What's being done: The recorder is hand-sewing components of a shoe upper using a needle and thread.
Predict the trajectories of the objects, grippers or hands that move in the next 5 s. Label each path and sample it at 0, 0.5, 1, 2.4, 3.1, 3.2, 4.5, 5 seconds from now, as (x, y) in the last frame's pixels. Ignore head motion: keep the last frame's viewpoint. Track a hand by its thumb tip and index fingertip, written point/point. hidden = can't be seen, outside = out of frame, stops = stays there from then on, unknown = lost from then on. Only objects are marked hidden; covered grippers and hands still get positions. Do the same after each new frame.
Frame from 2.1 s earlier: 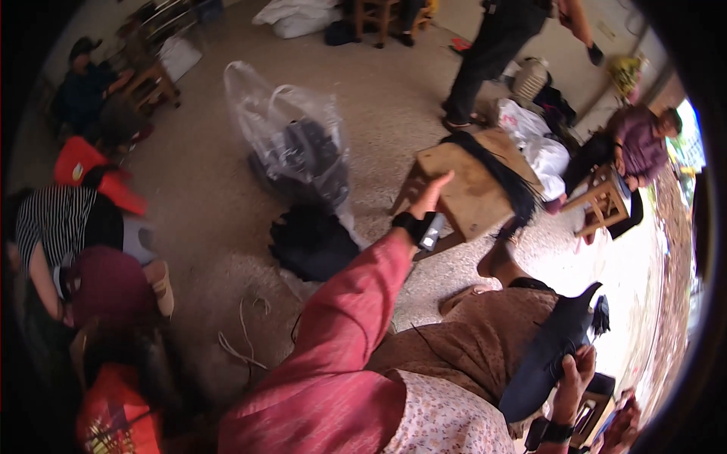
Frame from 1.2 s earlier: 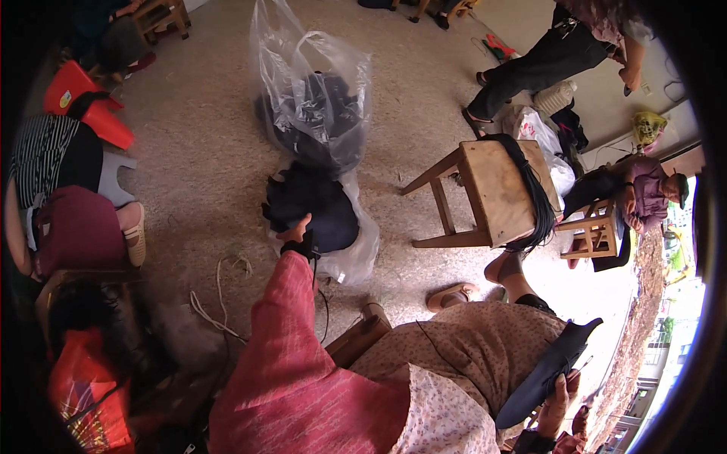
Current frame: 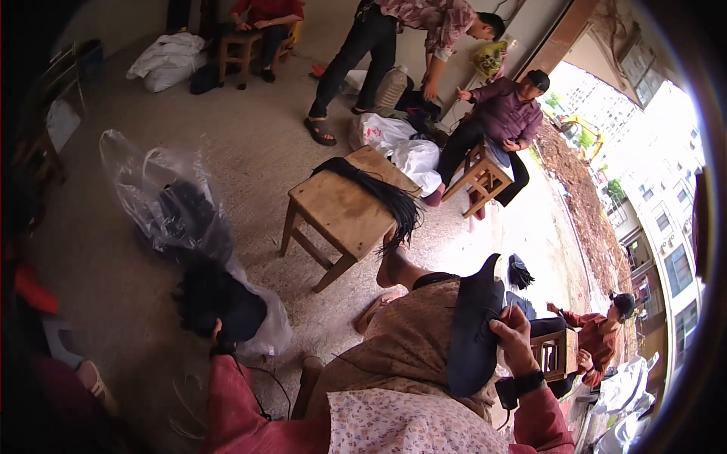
stack of navy shoe uppers: (222, 304) (222, 301) (222, 303) (187, 247) (340, 156) (341, 160) (348, 207) (348, 207)
left hand: (219, 313)/(231, 314) (222, 310)/(234, 310) (220, 307)/(232, 307) (164, 252)/(166, 235) (292, 144)/(304, 146) (297, 150)/(307, 151) (322, 218)/(316, 186) (416, 324)/(417, 314)

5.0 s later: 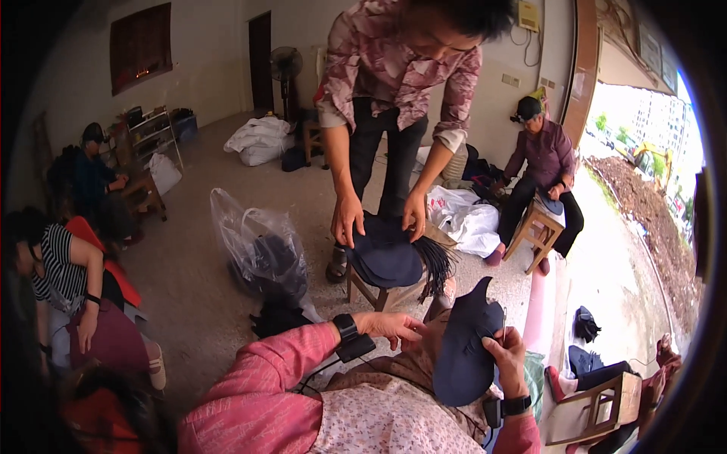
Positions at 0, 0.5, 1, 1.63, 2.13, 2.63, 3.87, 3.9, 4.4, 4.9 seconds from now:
left hand: (421, 340)/(430, 337) (413, 319)/(421, 311) (417, 309)/(424, 308) (373, 307)/(382, 308) (365, 259)/(363, 259) (365, 238)/(368, 248) (332, 248)/(338, 255) (332, 248)/(339, 255) (351, 269)/(359, 280) (340, 293)/(354, 300)

